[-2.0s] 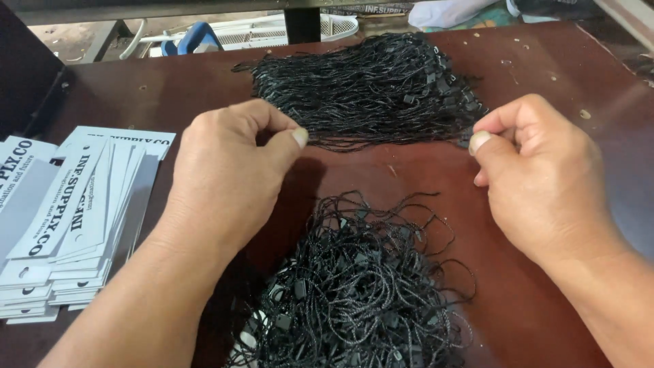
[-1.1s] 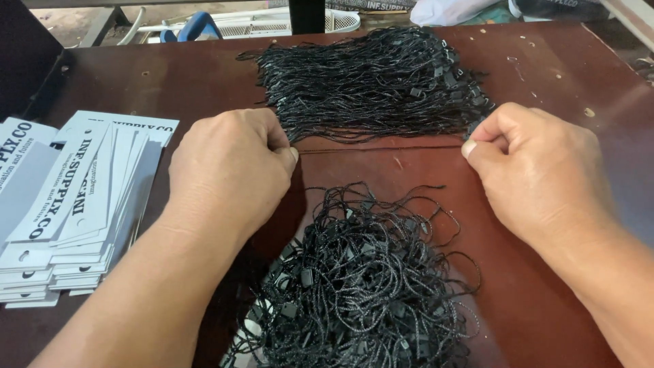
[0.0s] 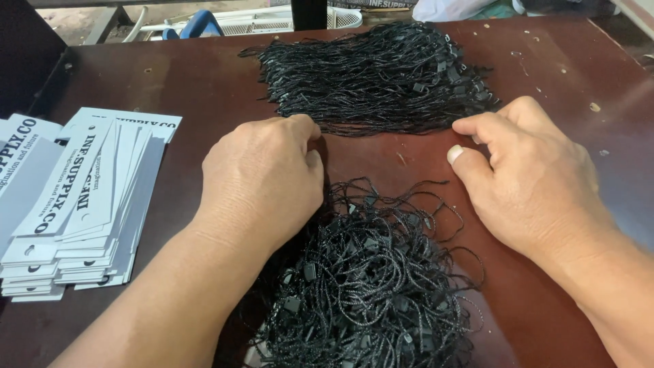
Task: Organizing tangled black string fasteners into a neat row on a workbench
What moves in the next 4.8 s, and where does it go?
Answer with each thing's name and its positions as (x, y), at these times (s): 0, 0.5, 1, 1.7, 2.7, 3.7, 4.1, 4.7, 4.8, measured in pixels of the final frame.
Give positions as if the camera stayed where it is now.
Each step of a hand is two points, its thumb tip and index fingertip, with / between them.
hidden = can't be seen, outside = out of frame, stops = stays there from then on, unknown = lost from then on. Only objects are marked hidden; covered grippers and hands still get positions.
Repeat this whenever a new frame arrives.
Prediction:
black string fastener: hidden (369, 194) (369, 201) (374, 194) (403, 199) (423, 156) (429, 139) (396, 128) (399, 127)
left hand: (305, 150)/(311, 147) (359, 195)/(348, 201) (355, 205)/(350, 207) (352, 183)/(367, 196) (407, 182)/(404, 158) (409, 171)/(396, 194) (401, 164)/(392, 173) (301, 124)/(288, 153) (300, 124)/(288, 152)
right hand: (462, 149)/(456, 135) (467, 150)/(450, 151) (464, 152)/(448, 156) (463, 151)/(447, 155) (405, 202)/(412, 182) (461, 139)/(464, 128) (500, 118)/(511, 106) (494, 125)/(502, 115) (498, 124)/(505, 118)

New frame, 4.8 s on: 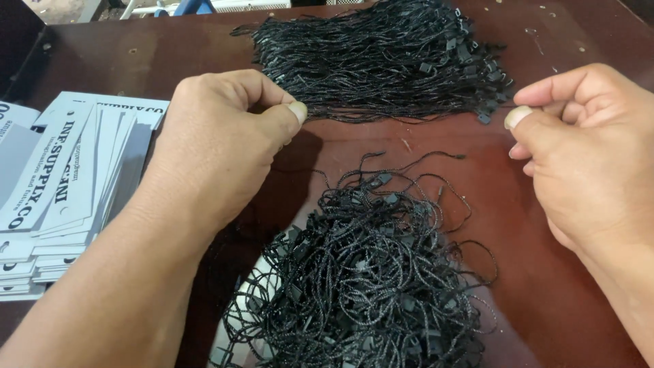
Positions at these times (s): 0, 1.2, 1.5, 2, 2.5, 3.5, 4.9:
black string fastener: (407, 111) (378, 121) (378, 119) (376, 115) (381, 113) hidden hidden
left hand: (297, 108)/(285, 139) (269, 120)/(273, 124) (271, 115)/(270, 120) (271, 106)/(261, 119) (246, 104)/(261, 113) (366, 188)/(355, 187) (371, 175)/(388, 177)
right hand: (513, 107)/(522, 101) (492, 116)/(474, 128) (490, 112)/(481, 116) (484, 101)/(482, 107) (504, 97)/(499, 95) (426, 173)/(420, 167) (396, 204)/(400, 181)

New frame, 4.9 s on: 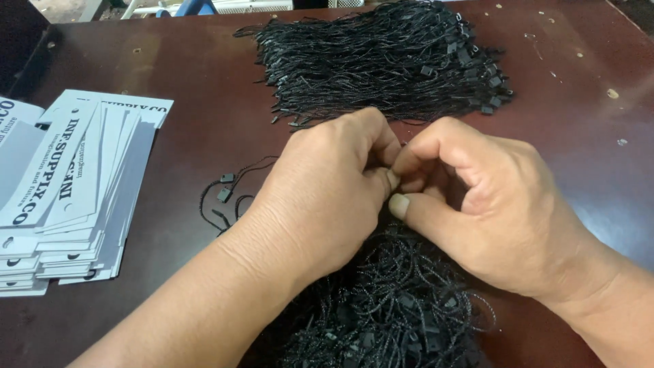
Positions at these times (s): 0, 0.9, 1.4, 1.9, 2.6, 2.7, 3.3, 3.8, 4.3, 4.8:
black string fastener: (393, 189) (404, 178) (394, 163) (397, 166) (405, 170) (404, 171) (403, 177) (403, 175) (408, 178) (411, 174)
left hand: (373, 176)/(389, 177) (406, 179)/(399, 179) (399, 168)/(391, 164) (395, 180)/(399, 168) (386, 180)/(402, 172) (377, 180)/(398, 173) (366, 178)/(387, 182) (424, 206)/(401, 185) (402, 188)/(400, 187) (414, 185)/(404, 193)
right hand: (397, 204)/(402, 182) (401, 187)/(414, 184) (400, 190)/(399, 179) (410, 173)/(419, 178) (415, 178)/(417, 171) (414, 186)/(418, 171) (410, 178)/(420, 164) (400, 179)/(414, 171) (416, 178)/(415, 168) (410, 169)/(421, 167)

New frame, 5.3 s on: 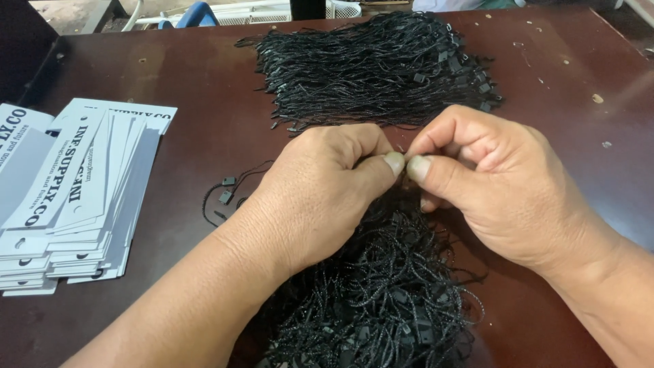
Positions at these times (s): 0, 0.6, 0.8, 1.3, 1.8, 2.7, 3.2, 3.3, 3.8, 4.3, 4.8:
black string fastener: (405, 167) (412, 159) (420, 168) (404, 168) (401, 165) (404, 152) (403, 163) (402, 162) (401, 158) (414, 164) (407, 163)
left hand: (397, 162)/(384, 193) (403, 162)/(366, 197) (421, 147)/(376, 181) (369, 173)/(391, 178) (372, 185)/(372, 188) (379, 156)/(381, 180) (357, 175)/(391, 181) (358, 173)/(394, 179) (351, 184)/(373, 191) (407, 157)/(403, 135) (398, 167)/(404, 174)
right hand: (409, 164)/(410, 169) (420, 151)/(412, 152) (415, 158)/(419, 165) (414, 170)/(402, 157) (412, 172)/(403, 157) (424, 148)/(426, 136) (423, 143)/(421, 150) (423, 150)/(423, 150) (423, 150)/(419, 140) (405, 162)/(410, 156) (412, 169)/(416, 160)

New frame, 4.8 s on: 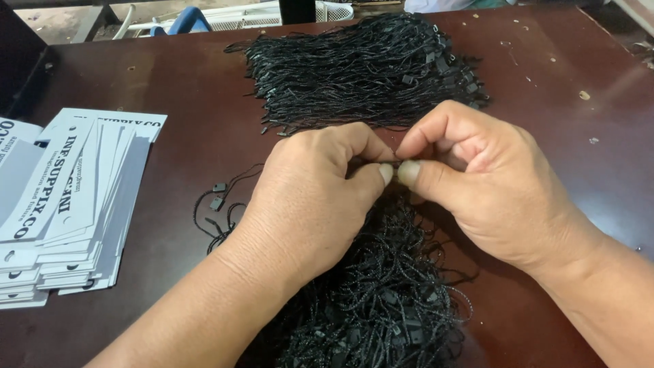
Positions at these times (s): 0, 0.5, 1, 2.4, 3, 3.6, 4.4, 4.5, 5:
black string fastener: (394, 166) (388, 160) (385, 164) (401, 170) (392, 177) (395, 164) (395, 153) (390, 154) (374, 155)
left hand: (385, 169)/(391, 177) (363, 157)/(389, 162) (344, 171)/(378, 172) (387, 175)/(389, 188) (395, 187)/(403, 176) (378, 170)/(370, 192) (384, 172)/(358, 200) (375, 181)/(370, 190) (347, 188)/(337, 190)
right hand: (400, 171)/(403, 162) (402, 163)/(394, 156) (407, 159)/(397, 149) (410, 147)/(416, 135) (392, 170)/(404, 164) (403, 148)/(397, 148) (460, 107)/(456, 116) (460, 109)/(454, 119) (455, 119)/(446, 125)

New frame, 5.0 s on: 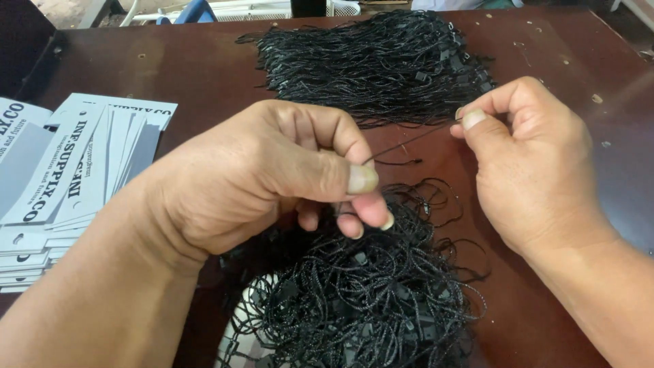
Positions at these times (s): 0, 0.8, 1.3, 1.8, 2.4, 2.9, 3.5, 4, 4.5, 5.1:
black string fastener: (393, 148) (414, 145) (418, 158) (426, 118) (381, 130) (385, 137) (395, 134) (386, 128) stops
left hand: (370, 179)/(360, 181) (314, 205)/(335, 197) (449, 177)/(453, 137) (373, 128)/(375, 144) (274, 140)/(292, 143) (292, 145)/(285, 153) (315, 123)/(329, 134) (330, 151)/(313, 159) (331, 150)/(317, 154) (341, 183)/(328, 193)
right hand: (474, 116)/(464, 121) (525, 106)/(515, 109) (431, 135)/(433, 144) (510, 90)/(515, 90) (482, 122)/(480, 131) (483, 130)/(479, 133) (493, 125)/(488, 123) (443, 140)/(438, 130) (447, 142)/(438, 127) (460, 137)/(448, 131)

